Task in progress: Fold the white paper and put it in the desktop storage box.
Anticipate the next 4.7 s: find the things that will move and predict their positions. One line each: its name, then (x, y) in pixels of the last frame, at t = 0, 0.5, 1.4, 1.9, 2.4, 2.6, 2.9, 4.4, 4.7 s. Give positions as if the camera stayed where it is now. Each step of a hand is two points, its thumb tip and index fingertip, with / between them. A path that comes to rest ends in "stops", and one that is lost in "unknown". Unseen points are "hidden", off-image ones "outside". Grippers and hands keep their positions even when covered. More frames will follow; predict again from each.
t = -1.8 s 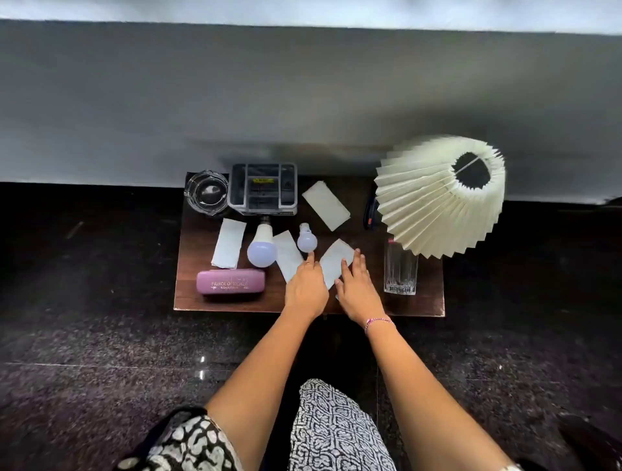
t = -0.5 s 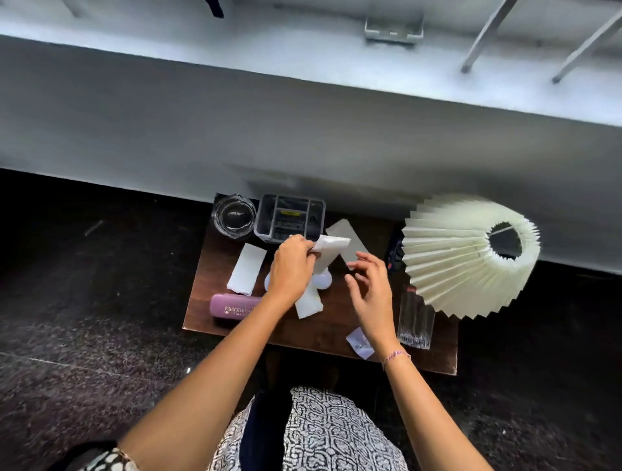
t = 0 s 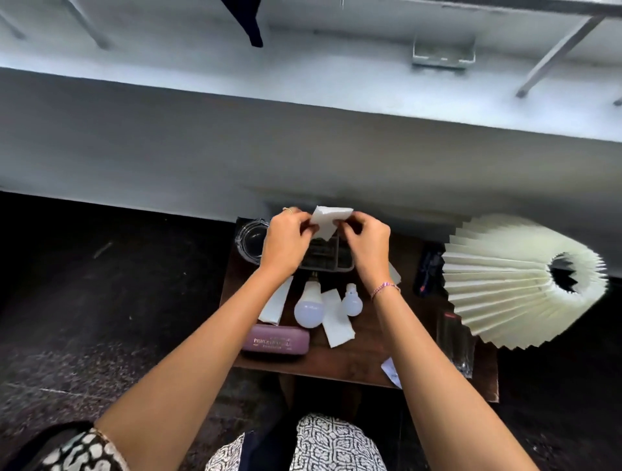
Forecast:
folded white paper: (276, 301) (276, 301) (276, 301) (272, 291) (263, 291) (264, 282) (286, 271) (317, 257) (320, 260)
left hand: (315, 226)/(312, 221) (308, 225)/(309, 219) (258, 281)/(257, 279) (266, 293)/(258, 282) (262, 284)/(259, 275) (260, 277)/(258, 274) (277, 262)/(273, 256) (302, 259)/(307, 251) (307, 261)/(307, 252)
right hand: (341, 221)/(338, 215) (336, 223)/(339, 221) (274, 277)/(272, 270) (276, 295)/(276, 284) (272, 293)/(272, 287) (273, 284)/(272, 272) (306, 269)/(318, 250) (332, 262)/(329, 255) (329, 263)/(332, 253)

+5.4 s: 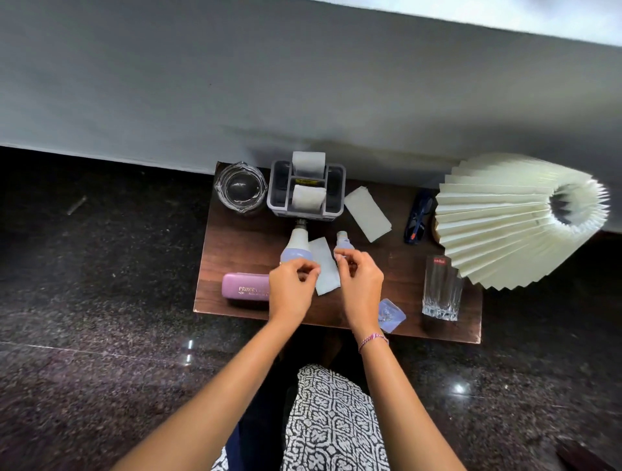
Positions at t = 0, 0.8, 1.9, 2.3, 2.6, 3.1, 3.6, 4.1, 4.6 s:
folded white paper: (326, 265) (326, 265) (334, 274) (340, 225) (349, 196) (347, 187) (340, 188) (339, 194) (339, 194)
left hand: (317, 269)/(319, 269) (322, 291)/(318, 283) (329, 291)/(327, 288) (338, 239)/(340, 234) (350, 202)/(357, 220) (335, 176)/(370, 182) (331, 169)/(347, 180) (370, 209)/(372, 217) (368, 213)/(362, 228)
right hand: (341, 255)/(337, 251) (330, 293)/(333, 281) (351, 308)/(341, 291) (340, 241)/(349, 215) (368, 205)/(343, 197) (370, 173)/(328, 180) (365, 173)/(341, 179) (391, 228)/(389, 216) (376, 238)/(374, 227)

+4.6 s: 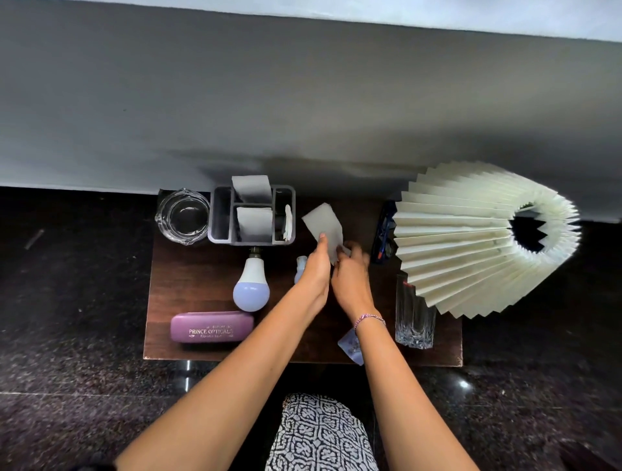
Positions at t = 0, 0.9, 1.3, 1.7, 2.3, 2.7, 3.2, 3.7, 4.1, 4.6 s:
folded white paper: (255, 222) (255, 222) (255, 222) (255, 222) (255, 222) (248, 223) (240, 224) (244, 239) (246, 241) (244, 246)
folded white paper: (326, 229) (296, 254) (229, 251) (187, 217) (187, 213) (202, 212) (216, 205) (209, 205) (208, 220) (202, 219)
left hand: (324, 236)/(323, 250) (297, 258)/(293, 260) (247, 265)/(249, 239) (206, 231)/(217, 230) (191, 190)/(218, 198) (191, 193)/(222, 193) (227, 223)/(234, 210) (218, 216)/(218, 201) (218, 221)/(223, 206) (202, 226)/(212, 208)
right hand: (338, 261)/(337, 248) (328, 283)/(312, 275) (272, 229)/(215, 245) (241, 199)/(193, 220) (219, 185)/(180, 202) (221, 212)/(228, 200) (257, 240)/(246, 215) (259, 267)/(248, 241) (264, 266)/(251, 247) (263, 269)/(250, 263)

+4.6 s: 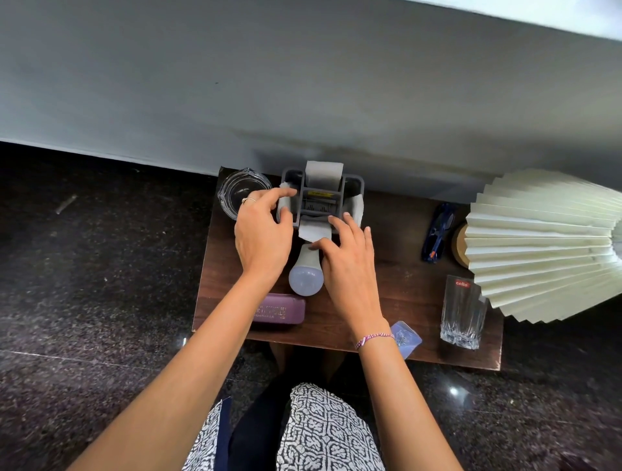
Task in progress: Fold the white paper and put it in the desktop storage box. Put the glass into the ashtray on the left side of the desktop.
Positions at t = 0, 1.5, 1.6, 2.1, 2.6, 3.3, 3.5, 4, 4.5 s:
clear drinking glass: (464, 312) (464, 312) (464, 312) (464, 312) (464, 312) (464, 312) (463, 312) (460, 323) (416, 338)
left hand: (282, 205)/(294, 189) (279, 203)/(250, 179) (278, 206)/(251, 183) (337, 262)/(315, 236) (426, 313)/(412, 289) (444, 307)/(431, 299) (448, 302)/(444, 304) (434, 307)/(444, 318) (384, 295)/(397, 330)
right hand: (332, 255)/(319, 248) (324, 249)/(334, 219) (325, 249)/(338, 220) (374, 282)/(382, 256) (451, 336)/(448, 317) (484, 328)/(492, 315) (479, 321)/(482, 309) (481, 329)/(478, 315) (441, 332)/(423, 322)

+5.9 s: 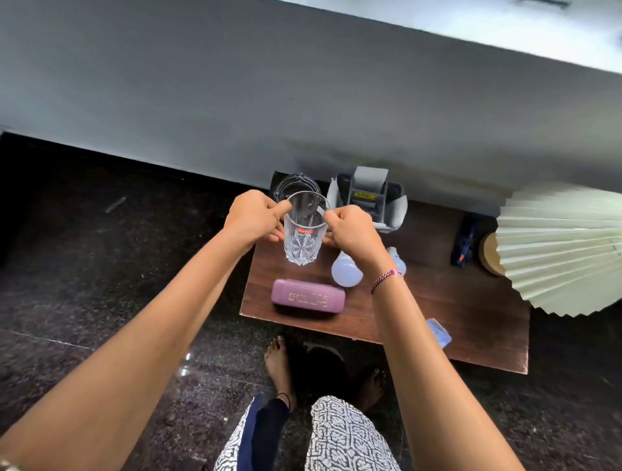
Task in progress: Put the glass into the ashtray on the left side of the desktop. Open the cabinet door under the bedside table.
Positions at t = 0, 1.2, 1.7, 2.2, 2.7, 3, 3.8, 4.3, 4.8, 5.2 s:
clear drinking glass: (304, 228) (298, 186) stops
brown wooden cabinet door: hidden hidden hidden hidden hidden hidden (322, 339) (317, 358) (312, 360) (310, 358)
brown wooden cabinet door: hidden hidden hidden hidden hidden hidden (427, 355) (428, 376) (435, 385) (435, 380)
left hand: (287, 202)/(286, 223) (282, 177)/(282, 186) (257, 172)/(262, 174) (296, 229)/(309, 225) (385, 298)/(398, 305) (389, 335)/(404, 343) (370, 347)/(381, 357) (347, 368)/(349, 384) (353, 377)/(319, 374) (356, 373)/(354, 368)
right hand: (327, 211)/(340, 226) (317, 184)/(315, 188) (310, 188)/(325, 172) (350, 244)/(355, 218) (430, 320)/(438, 293) (441, 358)/(433, 338) (384, 357)/(378, 351) (407, 384)/(402, 388) (402, 384)/(433, 378) (394, 372)/(391, 375)

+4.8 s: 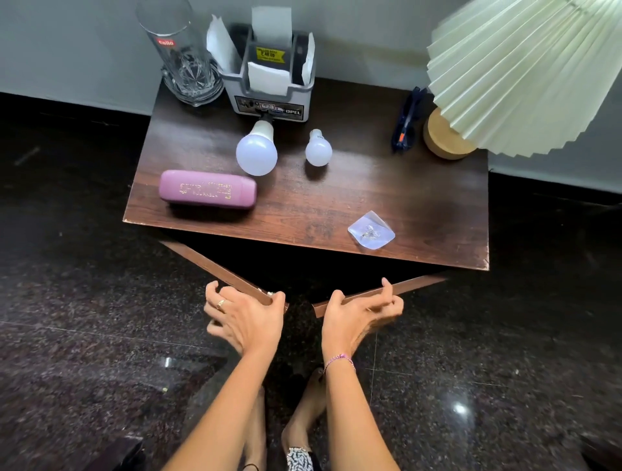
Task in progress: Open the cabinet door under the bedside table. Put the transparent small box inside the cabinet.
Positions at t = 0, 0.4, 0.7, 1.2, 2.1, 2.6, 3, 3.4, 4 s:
brown wooden cabinet door: (224, 275) (222, 273) (223, 273) (195, 299) (164, 311) stops
brown wooden cabinet door: (381, 294) (382, 291) (380, 291) (405, 321) (434, 339) (433, 342) (438, 349) stops
left hand: (279, 295)/(236, 293) (284, 292)/(285, 288) (296, 309)/(280, 301) (238, 346)/(238, 339) (254, 405)/(253, 384) (255, 405)/(255, 383) (253, 373)/(253, 362) (347, 283)/(353, 268) (348, 229)/(356, 222)
right hand: (341, 297)/(377, 285) (332, 287)/(331, 293) (309, 312)/(322, 308) (336, 376)/(349, 347) (425, 425)/(411, 381) (403, 422)/(405, 385) (354, 379)/(348, 357) (390, 270)/(382, 262) (384, 243)/(391, 233)

